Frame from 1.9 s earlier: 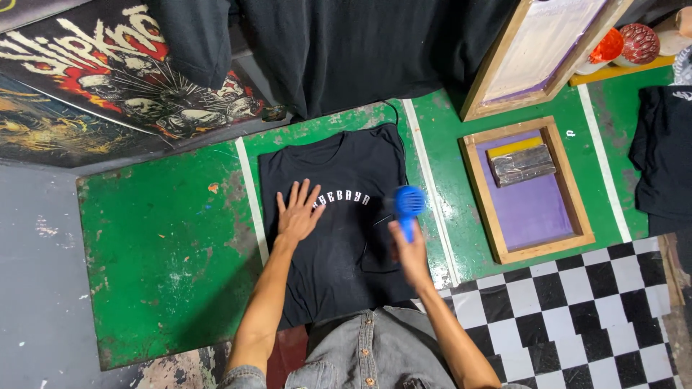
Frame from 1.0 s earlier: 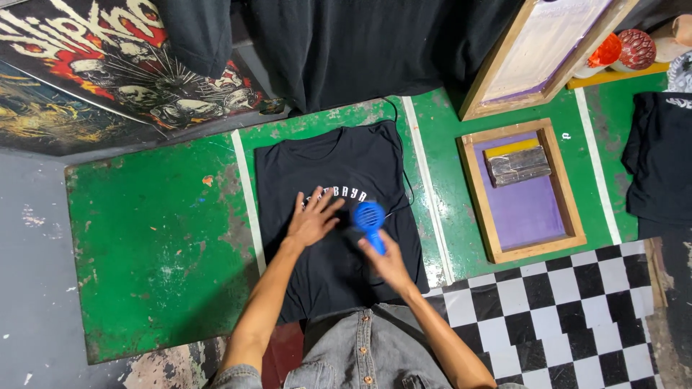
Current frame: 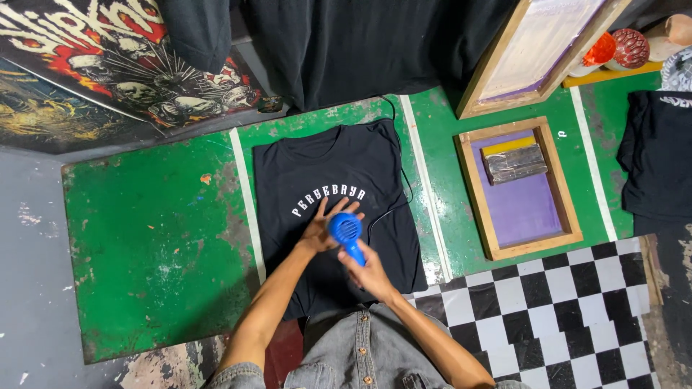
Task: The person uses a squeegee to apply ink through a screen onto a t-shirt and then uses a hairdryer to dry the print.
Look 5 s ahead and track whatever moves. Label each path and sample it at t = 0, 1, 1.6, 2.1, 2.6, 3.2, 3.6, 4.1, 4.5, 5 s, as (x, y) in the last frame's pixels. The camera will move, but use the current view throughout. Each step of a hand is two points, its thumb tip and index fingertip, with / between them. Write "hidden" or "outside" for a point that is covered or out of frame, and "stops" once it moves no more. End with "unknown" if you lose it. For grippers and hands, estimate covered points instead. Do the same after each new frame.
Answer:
blue hairdryer: (346, 231) (321, 256) (446, 205) (312, 232) (394, 204) (365, 220) (339, 232) (427, 200) (328, 244) (461, 199)
left hand: (352, 233)/(360, 214) (372, 240)/(380, 219) (318, 201)/(317, 181) (369, 227)/(370, 206) (357, 220)/(364, 201) (369, 241)/(370, 224) (350, 219)/(357, 199) (339, 231)/(341, 209) (330, 233)/(345, 217) (291, 221)/(287, 199)
right hand: (342, 254)/(344, 254) (327, 279)/(327, 274) (424, 214)/(423, 218) (311, 258)/(313, 254) (378, 221)/(379, 225) (354, 239)/(360, 247) (332, 253)/(336, 253) (411, 215)/(413, 223) (325, 265)/(330, 264) (440, 207)/(438, 217)

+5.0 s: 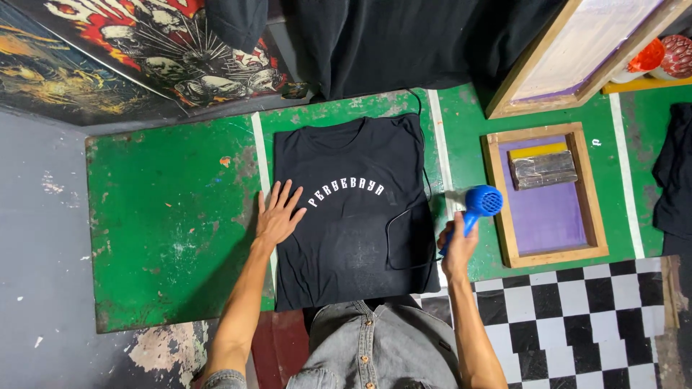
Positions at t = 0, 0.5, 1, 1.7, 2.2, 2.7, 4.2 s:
blue hairdryer: (481, 204) (338, 224) (382, 206) (319, 227) (439, 194) (295, 244) (427, 196)
left hand: (304, 211)/(302, 189) (347, 243)/(347, 224) (316, 214)/(313, 192) (325, 242)/(348, 207) (312, 202)/(309, 178) (369, 249)/(377, 225) (311, 202)/(310, 180)
right hand: (459, 210)/(455, 220) (332, 244)/(337, 245) (369, 223)/(374, 228) (317, 247)/(325, 249) (418, 204)/(418, 213) (297, 267)/(303, 261) (406, 212)/(412, 222)

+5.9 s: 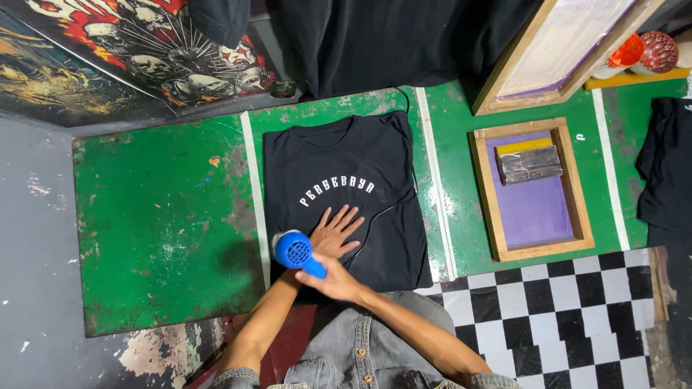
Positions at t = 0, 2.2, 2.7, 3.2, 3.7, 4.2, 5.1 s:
blue hairdryer: (295, 252) (317, 232) (426, 179) (293, 244) (431, 187) (297, 244) (404, 205)
left hand: (358, 244)/(363, 219) (360, 228)/(363, 202) (310, 193)/(307, 170) (363, 232)/(370, 209) (318, 190)/(315, 167) (381, 229)/(388, 207) (366, 221)/(368, 197)
right hand: (296, 272)/(299, 266) (311, 252)/(320, 253) (409, 194)/(412, 206) (288, 268)/(295, 263) (407, 197)/(409, 208) (298, 264)/(311, 263) (386, 220)/(391, 229)

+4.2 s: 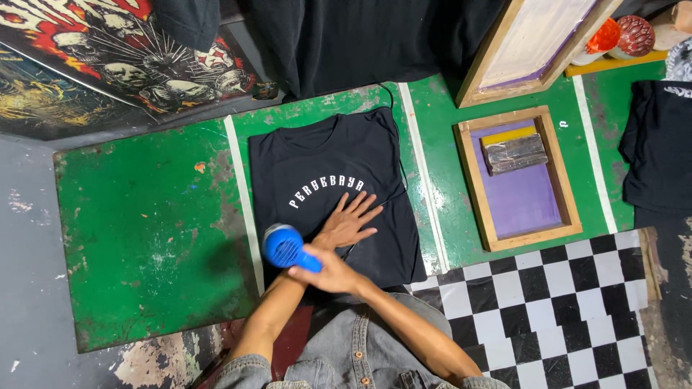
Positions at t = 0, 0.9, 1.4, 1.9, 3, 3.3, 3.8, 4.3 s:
blue hairdryer: (285, 249) (392, 204) (375, 206) (432, 199) (449, 191) (313, 236) (454, 195) (335, 220)
left hand: (372, 229)/(378, 206) (356, 222)/(358, 198) (343, 206)/(352, 183) (349, 207)/(350, 184) (347, 211)/(348, 187) (368, 231)/(375, 209) (335, 192)/(338, 167) (364, 239)/(371, 220)
right hand: (286, 269)/(300, 267) (375, 220)/(380, 228) (358, 221)/(366, 228) (412, 210)/(414, 222) (424, 199)/(423, 209) (310, 259)/(317, 256) (427, 198)/(425, 212) (325, 243)/(332, 242)

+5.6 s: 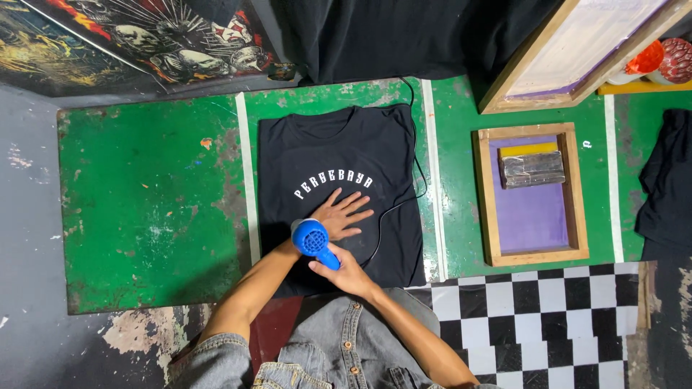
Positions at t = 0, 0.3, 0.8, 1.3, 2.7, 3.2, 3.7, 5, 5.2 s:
blue hairdryer: (313, 240) (405, 199) (445, 199) (322, 226) (402, 186) (353, 200) (366, 194) (421, 180) (450, 186)
left hand: (357, 231)/(371, 213) (341, 198)/(350, 176) (352, 221)/(358, 197) (340, 220)/(352, 199) (316, 196)/(317, 172) (342, 226)/(352, 196) (328, 210)/(329, 189) (309, 204)/(302, 178) (312, 210)/(301, 186)
right hand: (306, 260)/(315, 259) (383, 212)/(389, 222) (421, 208)/(422, 218) (314, 250)/(322, 250) (380, 198)/(386, 210) (337, 221)/(344, 218) (347, 212)/(354, 215) (396, 195)/(403, 198) (426, 193)/(426, 202)

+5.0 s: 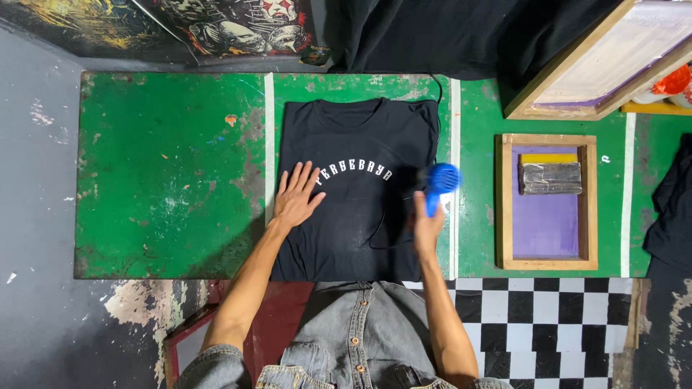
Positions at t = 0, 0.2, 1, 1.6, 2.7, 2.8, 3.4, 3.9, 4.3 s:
blue hairdryer: (441, 182) (469, 190) (337, 201) (460, 181) (454, 183) (486, 194) (325, 201) (358, 196) (467, 195)
left hand: (324, 195)/(319, 169) (326, 201)/(317, 177) (335, 215)/(332, 184) (323, 190)/(314, 165) (346, 212)/(353, 188) (331, 193)/(333, 169) (346, 220)/(365, 186) (350, 203)/(351, 179) (326, 183)/(320, 162)
right hand: (414, 195)/(420, 198) (444, 195)/(443, 204) (328, 224)/(332, 224) (434, 191)/(434, 199) (430, 192)/(430, 204) (457, 196)/(455, 206) (318, 224)/(325, 214) (348, 217)/(356, 218) (443, 204)/(445, 214)

